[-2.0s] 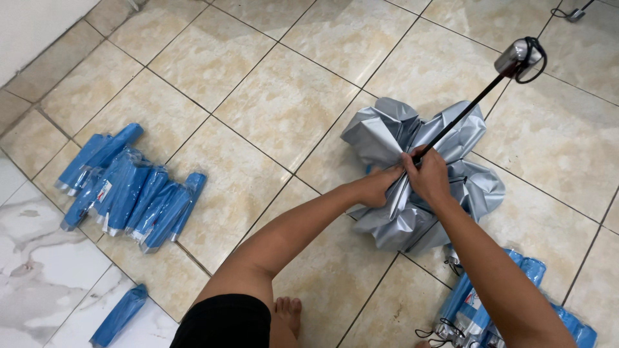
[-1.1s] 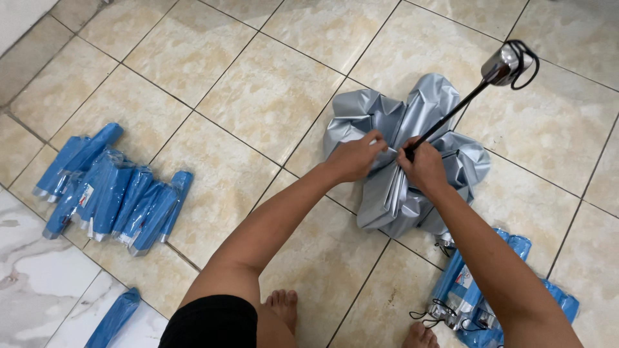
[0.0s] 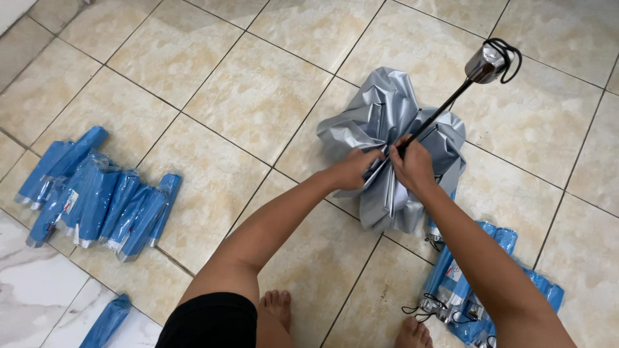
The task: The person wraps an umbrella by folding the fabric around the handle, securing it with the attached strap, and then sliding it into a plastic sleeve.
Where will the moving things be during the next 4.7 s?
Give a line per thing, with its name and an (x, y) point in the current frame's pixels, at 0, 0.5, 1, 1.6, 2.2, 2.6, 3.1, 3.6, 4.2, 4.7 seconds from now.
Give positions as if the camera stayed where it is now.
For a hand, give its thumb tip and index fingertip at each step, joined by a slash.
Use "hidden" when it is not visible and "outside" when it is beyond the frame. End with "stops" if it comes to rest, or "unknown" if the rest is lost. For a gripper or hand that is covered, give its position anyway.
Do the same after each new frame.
silver and blue folding umbrella: (395, 143) (400, 145) (396, 149) (394, 154) (398, 150) (398, 150) (391, 158) (391, 159) (401, 161) (402, 162)
left hand: (356, 184)/(379, 160) (365, 174)/(372, 171) (365, 163)/(379, 152) (358, 141)/(340, 156) (362, 182)/(387, 160) (376, 192)/(394, 175) (360, 165)/(371, 151) (351, 148)/(341, 140) (369, 189)/(394, 166) (394, 191)/(390, 192)
right hand: (393, 145)/(397, 146) (404, 139)/(409, 140) (394, 154)/(397, 151) (401, 154)/(405, 153) (395, 150)/(402, 151) (393, 148)/(401, 152) (395, 157)/(402, 157) (403, 159)/(407, 158) (402, 153)/(405, 153) (399, 161)/(404, 159)

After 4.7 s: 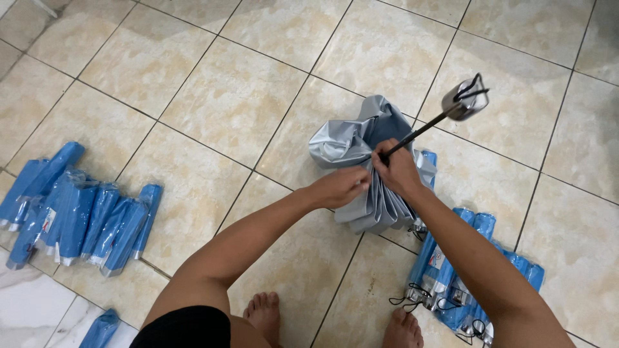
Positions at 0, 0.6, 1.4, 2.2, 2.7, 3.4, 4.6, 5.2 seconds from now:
silver and blue folding umbrella: (375, 157) (385, 173) (385, 174) (383, 176) (388, 179) (373, 173) (385, 182) (388, 184)
left hand: (368, 186)/(365, 187) (317, 169)/(331, 154) (338, 173)/(341, 171) (343, 163)/(349, 148) (363, 206)/(386, 170) (384, 217)/(388, 201) (357, 167)/(359, 159) (366, 199)/(377, 178)
right hand: (374, 155)/(378, 154) (387, 172)/(393, 170) (388, 169)/(395, 167) (382, 176)/(389, 174) (382, 160)/(392, 162) (372, 164)/(379, 163) (393, 175)/(396, 169) (382, 166)/(390, 164)

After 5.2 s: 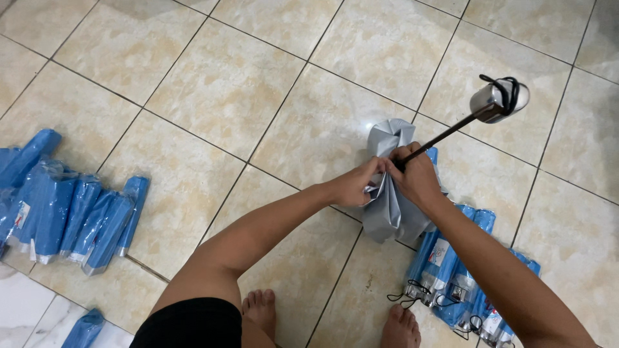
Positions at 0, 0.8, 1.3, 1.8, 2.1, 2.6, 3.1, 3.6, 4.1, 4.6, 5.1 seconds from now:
silver and blue folding umbrella: (391, 180) (390, 183) (388, 180) (388, 179) (392, 179) (393, 179) (393, 177) (390, 176) (384, 177) (386, 178) (403, 172)
left hand: (367, 196)/(379, 174) (363, 181)/(376, 174) (347, 166)/(357, 158) (338, 147)/(347, 147) (339, 152)/(347, 153) (344, 153)/(346, 155) (339, 155)/(349, 159) (343, 160)/(343, 160) (378, 225)/(382, 221) (387, 232)/(398, 222) (372, 152)/(372, 148)
right hand: (384, 161)/(393, 159) (388, 173)/(396, 171) (388, 168)/(395, 168) (388, 169)/(395, 167) (392, 170)/(401, 169) (391, 172)/(401, 172) (396, 171)/(405, 170) (394, 171)/(400, 169) (387, 168)/(390, 162) (383, 171)/(392, 168) (410, 155)/(419, 153)

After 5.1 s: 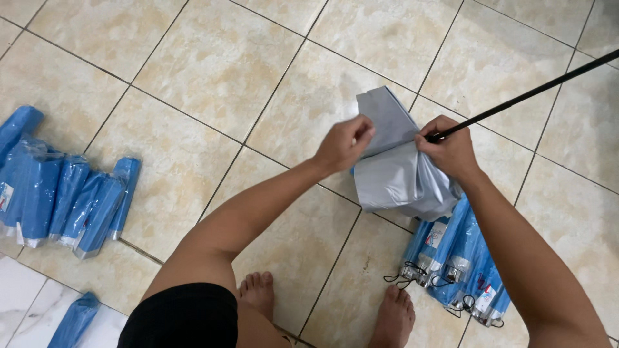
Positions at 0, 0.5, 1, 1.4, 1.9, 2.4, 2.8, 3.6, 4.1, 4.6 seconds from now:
silver and blue folding umbrella: (404, 155) (405, 128) (436, 110) (449, 104) (448, 97) (455, 91) (453, 96) (477, 122) stops
left hand: (373, 134)/(374, 130) (371, 134)/(370, 127) (347, 92)/(351, 89) (390, 115)/(403, 96) (407, 105)/(392, 106) (391, 99)/(388, 86) (398, 111)/(392, 72) (409, 139)/(426, 114) (406, 132)/(429, 105) (393, 125)/(424, 124)
right hand: (412, 137)/(421, 135) (437, 112)/(445, 115) (489, 92)/(483, 100) (501, 89)/(506, 112) (512, 89)/(514, 113) (529, 85)/(523, 107) (525, 93)/(523, 105) (550, 99)/(546, 105) (553, 100)/(548, 104) (559, 104)/(552, 107)

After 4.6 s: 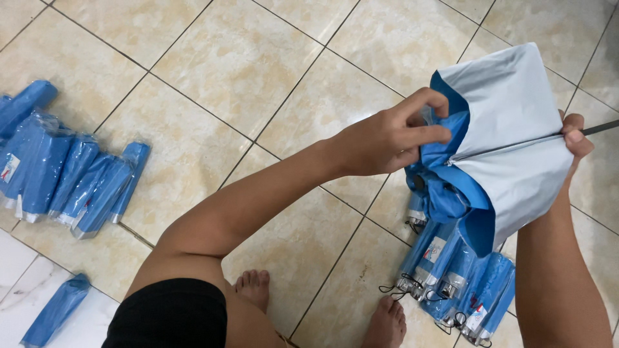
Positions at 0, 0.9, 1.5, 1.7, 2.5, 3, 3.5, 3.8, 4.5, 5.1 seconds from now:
silver and blue folding umbrella: (493, 149) (491, 153) (495, 159) (471, 161) (407, 180) (436, 140) (410, 104) (408, 125) (410, 130) (409, 131)
left hand: (418, 138)/(449, 140) (409, 130)/(422, 134) (420, 155)/(414, 132) (397, 137)/(395, 128) (410, 168)/(411, 137) (388, 132)/(387, 133) (373, 88)/(369, 92) (369, 98)/(371, 101) (366, 100)/(361, 101) (368, 100)/(363, 100)
right hand: (571, 137)/(564, 139) (572, 140)/(570, 141) (573, 146)/(575, 144) (538, 145)/(547, 141) (396, 141)/(406, 134) (363, 129)/(385, 79) (361, 164)/(366, 155) (488, 124)/(493, 85) (492, 117)/(498, 109) (468, 123)/(479, 105)

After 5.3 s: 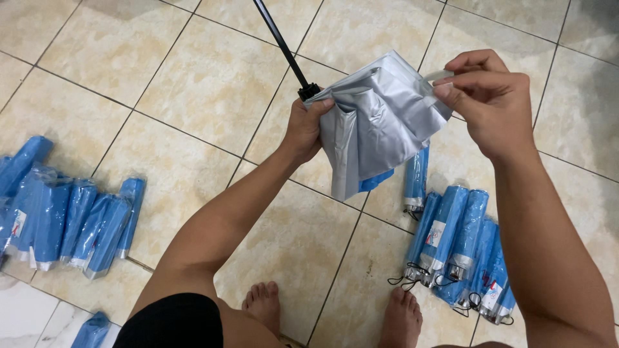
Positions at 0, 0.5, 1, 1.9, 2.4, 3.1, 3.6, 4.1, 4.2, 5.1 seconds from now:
silver and blue folding umbrella: (375, 122) (370, 124) (366, 121) (343, 25) (291, 54) (323, 102) (330, 92) (350, 93) (358, 95) (360, 109)
left hand: (332, 99)/(329, 101) (329, 101)/(324, 102) (331, 100)/(324, 103) (289, 12)/(294, 25) (241, 78)/(253, 64) (279, 108)/(283, 108) (287, 103)/(293, 106) (304, 102)/(311, 100) (314, 107)/(316, 97) (331, 105)/(318, 98)
right hand: (435, 90)/(439, 81) (436, 93)/(444, 80) (447, 78)/(457, 85) (377, 117)/(423, 72) (355, 106)/(371, 64) (402, 110)/(393, 110) (346, 120)/(362, 104) (373, 109)/(371, 98) (389, 109)/(382, 97) (396, 109)/(392, 95)

